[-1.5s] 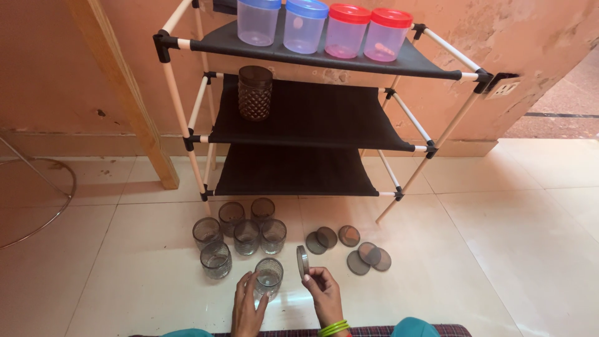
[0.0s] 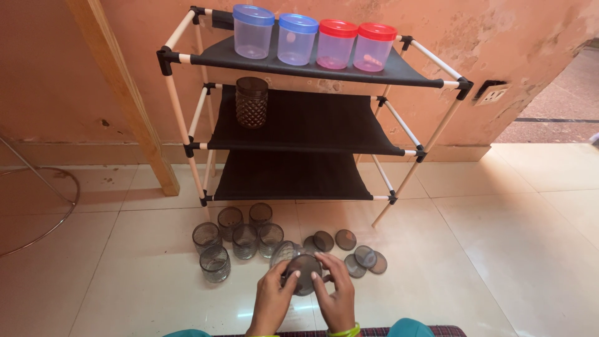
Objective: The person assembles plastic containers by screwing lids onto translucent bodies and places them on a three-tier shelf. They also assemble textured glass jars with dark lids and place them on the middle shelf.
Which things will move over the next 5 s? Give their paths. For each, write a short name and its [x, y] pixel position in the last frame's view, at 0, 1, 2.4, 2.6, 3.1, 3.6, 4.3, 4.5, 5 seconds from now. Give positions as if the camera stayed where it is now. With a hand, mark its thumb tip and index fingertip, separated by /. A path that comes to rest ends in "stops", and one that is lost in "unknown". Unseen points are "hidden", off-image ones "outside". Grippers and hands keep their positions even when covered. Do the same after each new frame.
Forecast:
textured glass jar: [288, 259] [297, 250] stops
dark round jar lid: [304, 274] [312, 272] stops
left hand: [297, 274]/[295, 263] [307, 273]/[294, 249] [310, 276]/[294, 251] [309, 273]/[294, 247] [311, 278]/[295, 251] [313, 276]/[297, 249] stops
right hand: [316, 276]/[318, 257] [323, 257]/[330, 256] [319, 256]/[326, 254] [320, 263]/[324, 252] [318, 260]/[319, 255] [326, 253]/[334, 253] [321, 261]/[324, 257] [321, 258]/[331, 256] [315, 266]/[320, 251]

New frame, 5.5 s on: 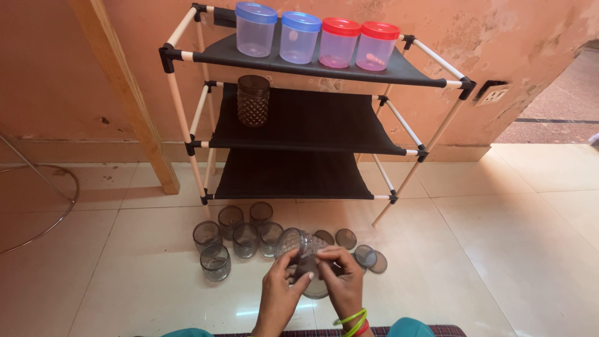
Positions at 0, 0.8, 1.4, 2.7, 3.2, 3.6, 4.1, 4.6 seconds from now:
textured glass jar: [299, 246] [292, 265] [307, 280] [312, 277] [314, 275] [315, 274] [315, 277] [317, 282]
dark round jar lid: [314, 276] [343, 239] [332, 246] [344, 235] [345, 230] [347, 231] [347, 232] [341, 233]
left hand: [312, 275]/[298, 247] [305, 283]/[294, 276] [327, 305]/[297, 251] [324, 303]/[300, 251] [322, 305]/[304, 248] [324, 299]/[303, 247] [323, 306]/[305, 250] [320, 311]/[308, 254]
right hand: [320, 262]/[321, 258] [345, 249]/[353, 229] [332, 257]/[323, 252] [336, 254]/[333, 246] [337, 253]/[332, 247] [338, 253]/[333, 243] [340, 255]/[333, 247] [335, 257]/[328, 251]

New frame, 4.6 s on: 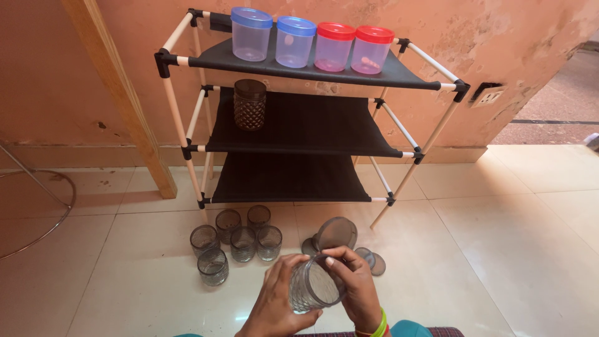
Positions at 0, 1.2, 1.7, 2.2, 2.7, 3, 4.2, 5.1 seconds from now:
left hand: [317, 315]/[304, 257] [320, 305]/[300, 249] [314, 312]/[299, 254] [314, 317]/[302, 257] [313, 316]/[304, 256] [320, 311]/[294, 254] [320, 320]/[290, 254] [321, 314]/[294, 248]

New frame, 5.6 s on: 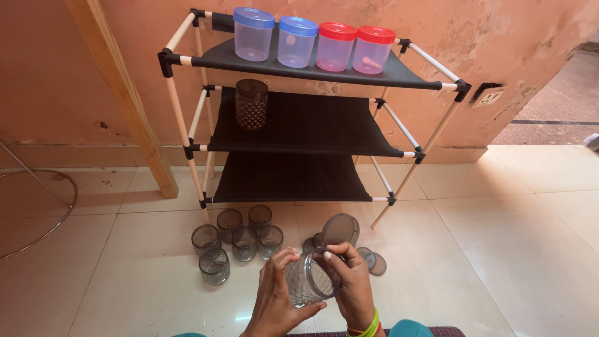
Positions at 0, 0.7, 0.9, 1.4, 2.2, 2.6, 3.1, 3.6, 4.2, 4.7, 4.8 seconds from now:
left hand: [325, 306]/[295, 251] [315, 315]/[304, 252] [323, 308]/[293, 254] [321, 308]/[292, 254] [324, 307]/[294, 250] [326, 310]/[293, 252] [322, 310]/[293, 258] [315, 314]/[296, 257] [316, 320]/[296, 256] [322, 320]/[294, 254] [324, 308]/[294, 253]

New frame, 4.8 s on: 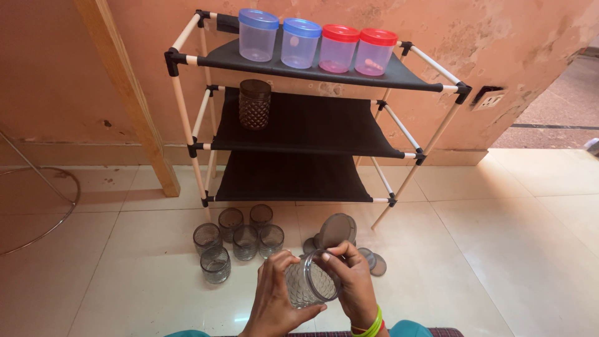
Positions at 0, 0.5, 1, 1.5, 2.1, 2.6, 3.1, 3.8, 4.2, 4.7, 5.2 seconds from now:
textured glass jar: [310, 281] [309, 282] [309, 282] [307, 283] [310, 281] [306, 286] [306, 293] [305, 291] [298, 272] [294, 273] [294, 274]
dark round jar lid: [338, 232] [335, 232] [331, 230] [331, 231] [338, 231] [350, 230] [319, 251] [337, 261] [323, 268] [321, 272] [319, 274]
left hand: [325, 306]/[296, 252] [321, 309]/[295, 251] [315, 313]/[299, 254] [311, 312]/[300, 252] [327, 318]/[296, 252] [317, 312]/[300, 256] [306, 314]/[306, 262] [298, 304]/[308, 261] [306, 300]/[293, 243] [298, 301]/[297, 246] [296, 304]/[299, 247]
right hand: [328, 252]/[330, 250] [328, 256]/[328, 252] [328, 258]/[323, 251] [327, 256]/[320, 249] [329, 253]/[330, 248] [344, 247]/[335, 239] [328, 275]/[326, 266] [348, 275]/[330, 234] [314, 300]/[317, 248] [312, 305]/[317, 254] [312, 309]/[313, 256]

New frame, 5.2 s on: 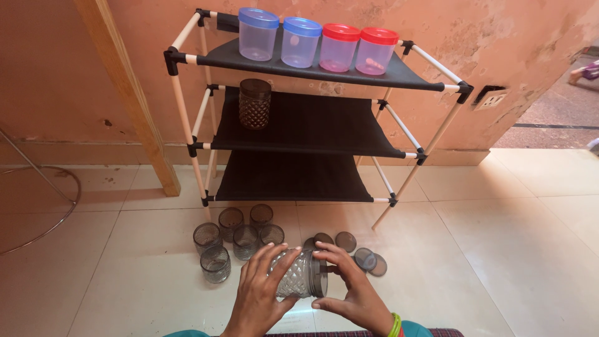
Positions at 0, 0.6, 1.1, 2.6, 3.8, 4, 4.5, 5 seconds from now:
textured glass jar: [294, 273] [293, 274] [295, 277] [318, 282] [319, 272] [315, 272] stops
dark round jar lid: [319, 273] [318, 275] [320, 277] [323, 323] [324, 314] [317, 310] [316, 311] [312, 310]
left hand: [295, 303]/[299, 246] [290, 299]/[302, 248] [293, 303]/[305, 252] outside/[309, 244] outside/[298, 228] [319, 331]/[306, 230] [312, 333]/[302, 229] [315, 324]/[305, 235]
right hand: [312, 309]/[314, 255] [315, 308]/[314, 256] [318, 311]/[318, 257] outside/[322, 240] [333, 335]/[334, 228] outside/[326, 232] [330, 327]/[327, 234] [318, 326]/[316, 238]

